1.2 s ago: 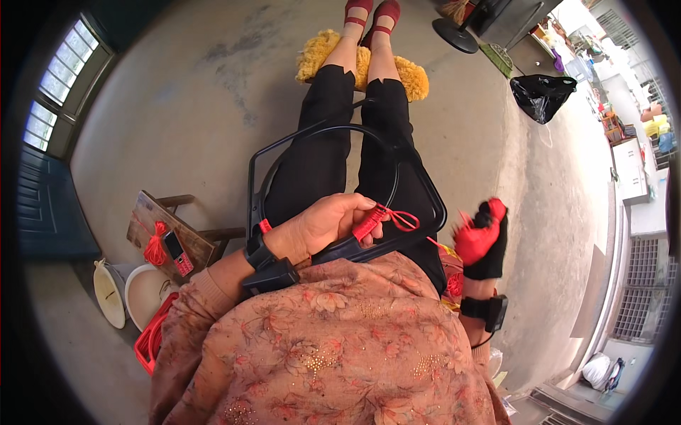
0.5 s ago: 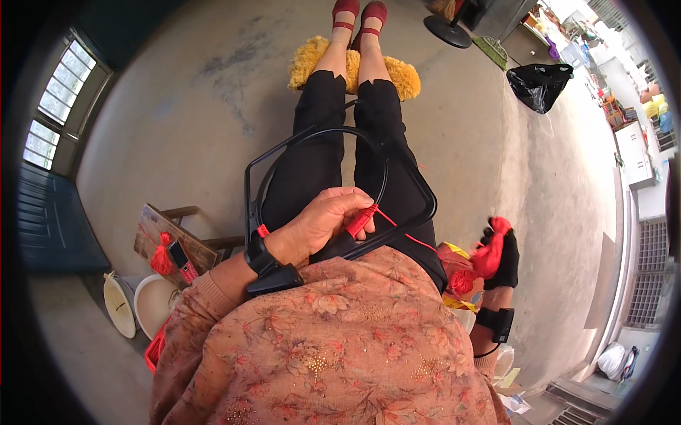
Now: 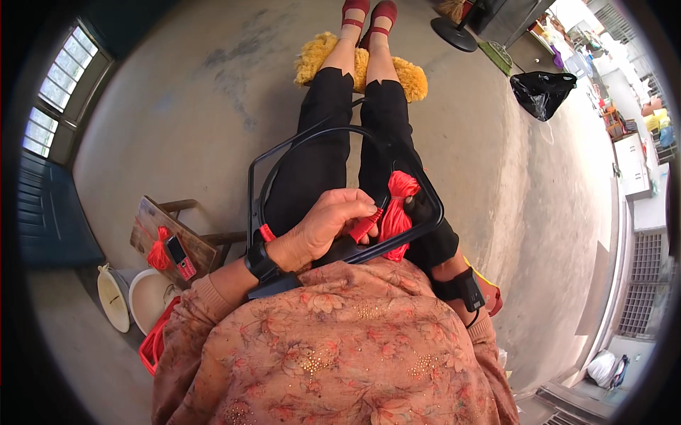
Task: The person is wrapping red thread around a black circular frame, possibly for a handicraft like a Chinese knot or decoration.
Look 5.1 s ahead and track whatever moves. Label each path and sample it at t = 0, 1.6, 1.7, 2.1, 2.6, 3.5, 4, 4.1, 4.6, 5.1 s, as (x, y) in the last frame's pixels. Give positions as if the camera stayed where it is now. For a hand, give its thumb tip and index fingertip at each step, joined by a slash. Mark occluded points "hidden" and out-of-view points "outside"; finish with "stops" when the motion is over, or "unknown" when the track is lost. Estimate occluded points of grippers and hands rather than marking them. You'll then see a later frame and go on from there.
black square frame with ring: (338, 191) (339, 192) (337, 192) (345, 190) (338, 187) (317, 185) (329, 185) (327, 186) (333, 191) (331, 191)
red thread bundle: (397, 215) (512, 263) (517, 274) (510, 270) (470, 270) (406, 251) (422, 235) (404, 230) (389, 200) (474, 217)
left hand: (370, 205)/(374, 210) (374, 206)/(383, 213) (374, 204)/(384, 211) (385, 194)/(387, 206) (379, 203)/(382, 214) (366, 213)/(367, 223) (370, 209)/(372, 221) (370, 208)/(372, 220) (366, 194)/(375, 213) (363, 214)/(366, 222)
right hand: (398, 197)/(391, 177) (520, 235)/(516, 233) (521, 257)/(521, 244) (523, 261)/(512, 250) (457, 271)/(459, 254) (392, 269)/(388, 239) (433, 219)/(418, 208) (411, 225)/(400, 207) (386, 182)/(375, 174) (488, 185)/(477, 187)

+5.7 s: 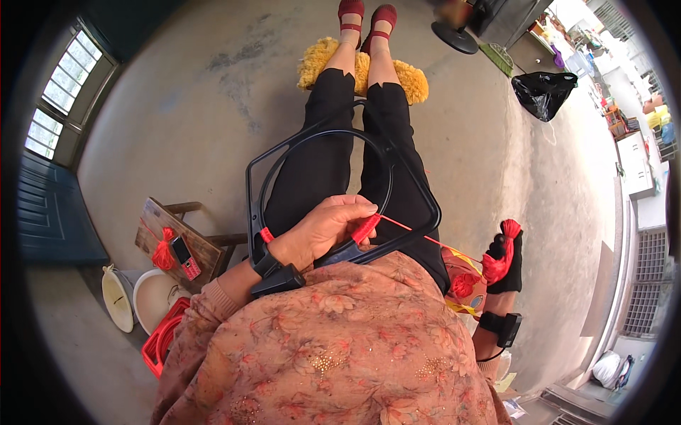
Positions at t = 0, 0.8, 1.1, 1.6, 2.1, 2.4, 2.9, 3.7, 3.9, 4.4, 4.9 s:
red thread bundle: (500, 255) (374, 210) (381, 209) (475, 243) (498, 273) (428, 248) (382, 206) (378, 205) (380, 184) (483, 274) (419, 237)
left hand: (373, 203)/(374, 214) (371, 202)/(377, 213) (360, 195)/(375, 211) (366, 206)/(376, 221) (375, 204)/(375, 217) (372, 205)/(373, 216) (373, 206)/(376, 218) (356, 192)/(374, 204) (359, 200)/(376, 215) (373, 206)/(378, 219) (371, 204)/(374, 216)
right hand: (519, 232)/(504, 235) (377, 183)/(371, 174) (387, 184)/(374, 181) (493, 209)/(477, 209) (515, 251)/(497, 244) (443, 221)/(427, 206) (386, 177)/(373, 178) (400, 172)/(383, 179) (416, 160)/(398, 165) (514, 236)/(494, 240) (422, 228)/(414, 206)

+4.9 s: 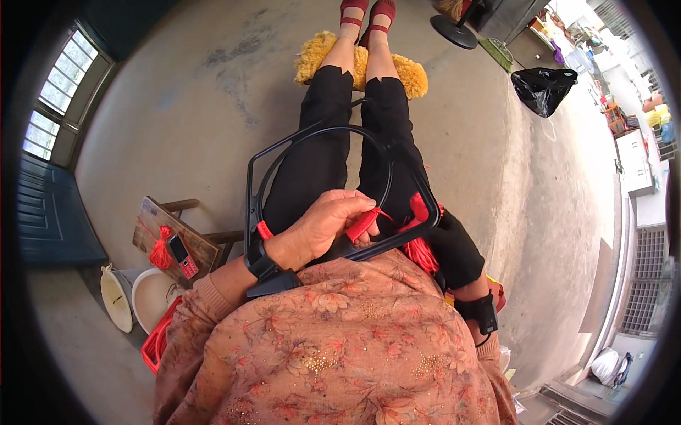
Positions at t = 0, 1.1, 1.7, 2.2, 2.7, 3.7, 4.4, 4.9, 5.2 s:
red thread bundle: (419, 234) (370, 172) (457, 183) (449, 204) (479, 229) (382, 199) (390, 198) (449, 203) (450, 261)
right hand: (422, 225)/(413, 202) (374, 176)/(367, 170) (465, 193)/(462, 186) (468, 193)/(456, 187) (496, 218)/(478, 205) (385, 193)/(371, 186) (388, 195)/(369, 196) (455, 168)/(433, 169) (482, 230)/(463, 230)

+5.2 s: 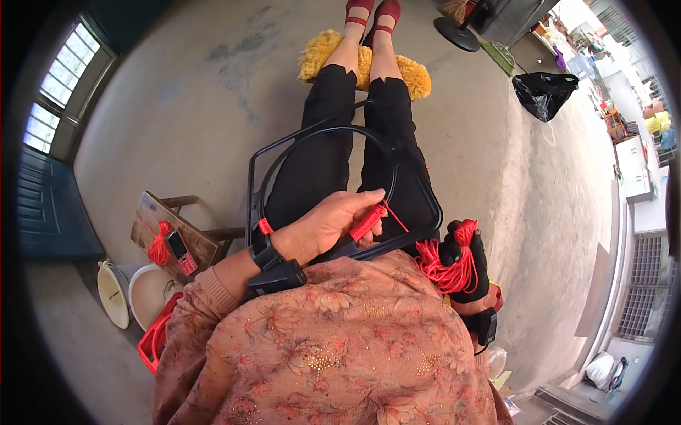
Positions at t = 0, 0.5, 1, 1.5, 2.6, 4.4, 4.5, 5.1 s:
red thread bundle: (451, 261) (500, 234) (407, 215) (389, 203) (521, 270) (393, 198) (393, 197) (507, 257)
left hand: (380, 192)/(381, 212) (374, 193)/(375, 204) (375, 198)/(377, 207) (383, 206)/(385, 210) (377, 187)/(384, 209) (368, 186)/(384, 207) (368, 185)/(384, 207) (374, 192)/(383, 209)
right hand: (483, 231)/(465, 231) (522, 223)/(502, 213) (416, 207)/(404, 176) (388, 189)/(373, 188) (536, 255)/(523, 259) (395, 178)/(378, 173) (399, 178)/(381, 172) (526, 225)/(515, 222)

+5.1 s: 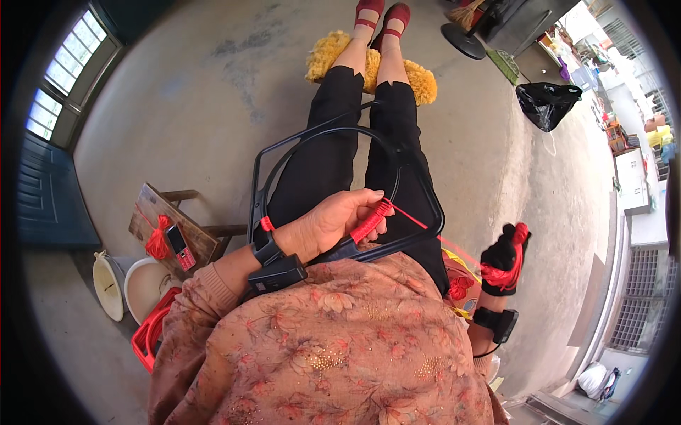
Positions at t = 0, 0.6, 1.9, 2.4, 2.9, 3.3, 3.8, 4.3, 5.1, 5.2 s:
red thread bundle: (505, 263) (423, 239) (464, 205) (498, 258) (406, 213) (398, 204) (414, 175) (483, 277) (403, 208) (401, 212)
right hand: (525, 233)/(515, 230) (434, 231)/(422, 211) (483, 191)/(469, 187) (515, 237)/(498, 247) (411, 213)/(408, 186) (395, 194)/(383, 178) (439, 173)/(423, 163) (498, 258)/(487, 248) (410, 213)/(402, 186) (410, 212)/(401, 185)

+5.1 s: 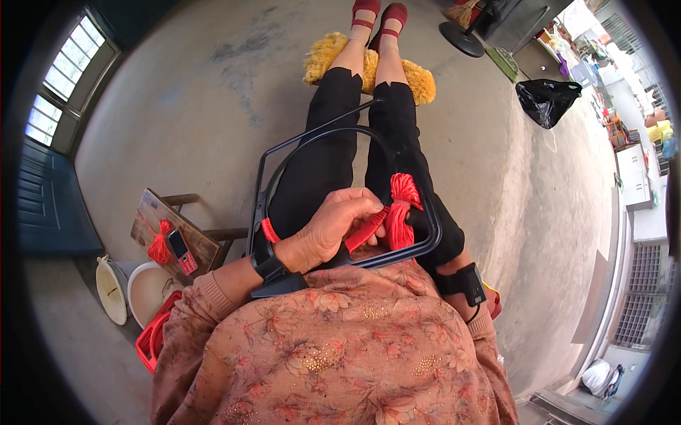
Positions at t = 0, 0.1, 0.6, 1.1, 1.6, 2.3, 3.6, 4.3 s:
black square frame with ring: (340, 193) (338, 195) (338, 196) (338, 198) (339, 198) (335, 198) (330, 185) (367, 167)
red thread bundle: (401, 210) (399, 214) (388, 205) (393, 195) (461, 260) (440, 250) (457, 241) (465, 237)
left hand: (376, 203)/(378, 211) (378, 207)/(378, 214) (387, 207)/(385, 216) (372, 197)/(387, 213) (378, 201)/(388, 216) (381, 208)/(384, 223) (367, 203)/(367, 212) (399, 241)/(393, 241)
right hand: (407, 215)/(399, 188) (407, 214)/(399, 187) (414, 211)/(401, 193) (411, 179)/(404, 170) (481, 223)/(458, 221) (430, 234)/(423, 235) (469, 208)/(452, 200) (493, 214)/(470, 197)

